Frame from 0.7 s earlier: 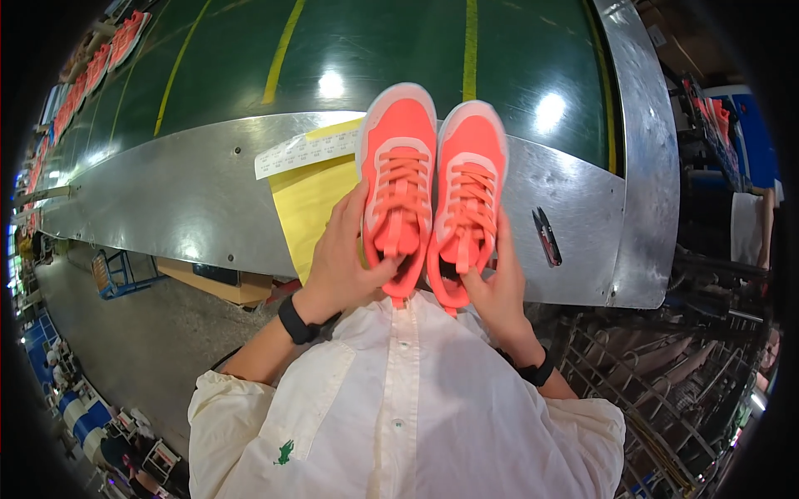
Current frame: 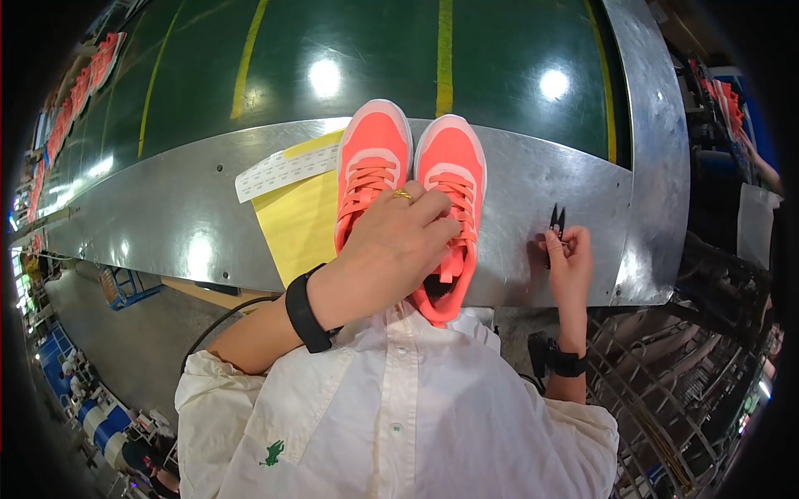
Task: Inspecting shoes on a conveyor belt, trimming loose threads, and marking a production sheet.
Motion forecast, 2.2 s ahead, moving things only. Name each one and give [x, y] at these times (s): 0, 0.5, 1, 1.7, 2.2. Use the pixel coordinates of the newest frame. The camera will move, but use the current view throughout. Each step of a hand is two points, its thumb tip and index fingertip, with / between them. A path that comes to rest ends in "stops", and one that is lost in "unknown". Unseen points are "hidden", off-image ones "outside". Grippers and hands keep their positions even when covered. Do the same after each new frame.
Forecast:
black thread snips: [556, 232] [512, 229] [490, 229] stops
left hand: [441, 255]/[458, 231] [433, 263]/[457, 242] [429, 266]/[469, 239] [441, 260]/[469, 239] [443, 258]/[472, 236]
right hand: [549, 232]/[556, 239] [513, 236]/[518, 220] [507, 235]/[518, 229] [514, 233]/[516, 226] [506, 232]/[517, 225]

